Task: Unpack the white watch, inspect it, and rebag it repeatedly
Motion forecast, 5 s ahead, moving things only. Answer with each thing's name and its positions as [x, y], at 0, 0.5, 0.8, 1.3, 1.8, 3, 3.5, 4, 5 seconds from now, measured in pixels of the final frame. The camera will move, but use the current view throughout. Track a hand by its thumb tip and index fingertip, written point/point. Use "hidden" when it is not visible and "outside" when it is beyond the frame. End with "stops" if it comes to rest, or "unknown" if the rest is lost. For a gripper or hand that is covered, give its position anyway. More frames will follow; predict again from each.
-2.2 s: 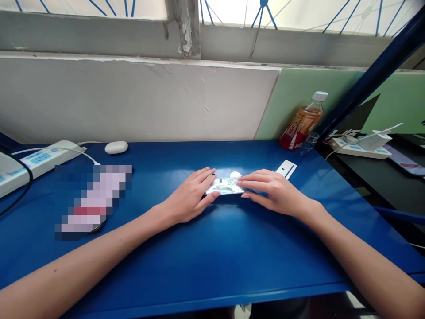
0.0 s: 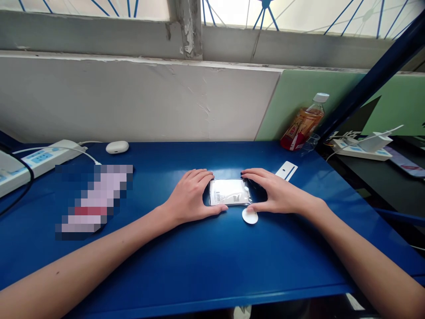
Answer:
left hand: [227, 210]/[218, 179] [224, 206]/[227, 177] [224, 206]/[234, 182] [223, 205]/[232, 182] [223, 205]/[232, 183] [216, 198]/[223, 181] [226, 204]/[223, 177] [222, 200]/[220, 178] [223, 203]/[224, 183]
right hand: [247, 212]/[240, 177] [245, 211]/[238, 178] [240, 199]/[236, 180] [245, 192]/[232, 183] [245, 191]/[235, 186] [242, 197]/[235, 187] [239, 196]/[235, 187] [244, 189]/[238, 186] [244, 196]/[237, 187]

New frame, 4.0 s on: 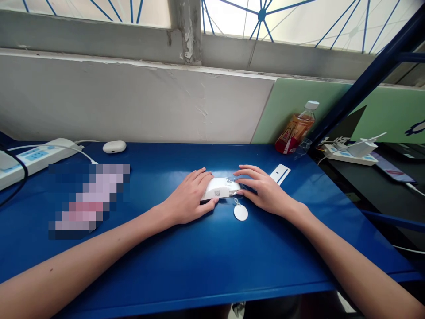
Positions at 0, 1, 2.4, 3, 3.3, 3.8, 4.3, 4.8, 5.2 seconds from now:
white wristwatch: [234, 187] [240, 189] [236, 185] [225, 180] [229, 189] [231, 177] [231, 180] stops
clear plastic bag with white card and round tag: [218, 189] [218, 192] [222, 194] [207, 187] stops
left hand: [218, 200]/[216, 179] [218, 203]/[219, 184] [222, 197]/[228, 180] [236, 187]/[241, 193] [238, 193]/[247, 205] [238, 182]/[248, 197] [235, 189]/[247, 203] [239, 190]/[249, 203] [241, 190]/[252, 205]
right hand: [239, 191]/[233, 188] [239, 197]/[232, 188] [239, 190]/[231, 181] [230, 140]/[210, 152] [224, 160]/[207, 160] [233, 152]/[213, 153] [242, 147]/[213, 156] [248, 142]/[213, 157] [250, 140]/[212, 157]

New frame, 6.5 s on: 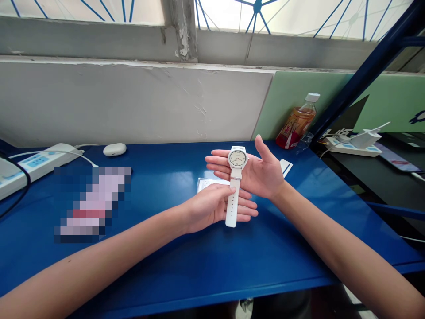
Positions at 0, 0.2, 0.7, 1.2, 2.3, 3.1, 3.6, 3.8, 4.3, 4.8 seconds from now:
left hand: [238, 188]/[253, 198] [239, 188]/[254, 198] [241, 189]/[254, 200] [244, 184]/[252, 193] [251, 195]/[259, 203] [245, 196]/[259, 204] [243, 195]/[259, 204] stops
right hand: [252, 136]/[214, 153] [252, 137]/[215, 153] [251, 136]/[215, 155] [244, 145]/[220, 148] [231, 155]/[216, 156] [246, 140]/[214, 155] [245, 141]/[213, 158] [236, 154]/[213, 156] [233, 154]/[214, 154] [237, 146]/[217, 150]

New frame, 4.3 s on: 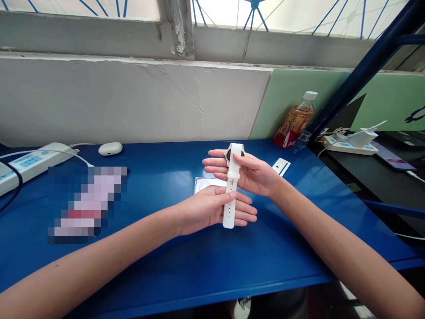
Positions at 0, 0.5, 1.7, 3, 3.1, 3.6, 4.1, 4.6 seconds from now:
white wristwatch: [232, 179] [232, 176] [239, 160] [234, 171] [233, 172] [232, 173] [228, 167] [215, 156]
left hand: [239, 192]/[253, 203] [241, 192]/[251, 193] [212, 157]/[240, 172] [238, 181]/[245, 192] [239, 181]/[248, 194] [239, 182]/[245, 193] [233, 175]/[238, 184] [220, 165]/[222, 168]
right hand: [230, 153]/[211, 153] [234, 145]/[214, 149] [254, 127]/[246, 139] [259, 126]/[217, 149] [255, 129]/[216, 151] [249, 132]/[214, 155] [250, 135]/[221, 143] [231, 148]/[223, 144]

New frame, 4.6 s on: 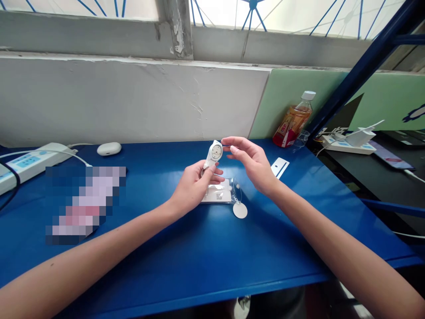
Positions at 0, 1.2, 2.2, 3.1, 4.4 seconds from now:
white wristwatch: [214, 156] [230, 172] [233, 180] [227, 183] [227, 183]
left hand: [219, 165]/[221, 168] [224, 201]/[220, 168] [214, 194]/[215, 175] stops
right hand: [229, 148]/[222, 143] [240, 176]/[232, 168] [239, 187]/[234, 174] [234, 187]/[232, 182] [232, 187]/[229, 180]

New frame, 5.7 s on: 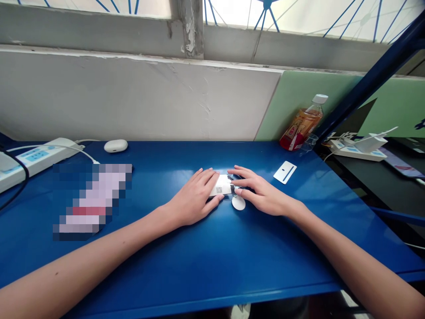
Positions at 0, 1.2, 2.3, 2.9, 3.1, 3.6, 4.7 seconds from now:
clear plastic bag with white card and round tag: [221, 185] [221, 186] [221, 187] [221, 187] [221, 186] [225, 187] [234, 195]
left hand: [224, 196]/[223, 178] [224, 198]/[222, 177] [224, 203]/[223, 177] [223, 198]/[224, 178] [223, 198]/[224, 178] [225, 200]/[231, 179] [218, 185]/[220, 164]
right hand: [235, 192]/[225, 188] [237, 198]/[224, 180] [227, 212]/[225, 180] [222, 214]/[224, 180] [225, 208]/[223, 181] [243, 181]/[230, 175] [241, 172]/[241, 176]

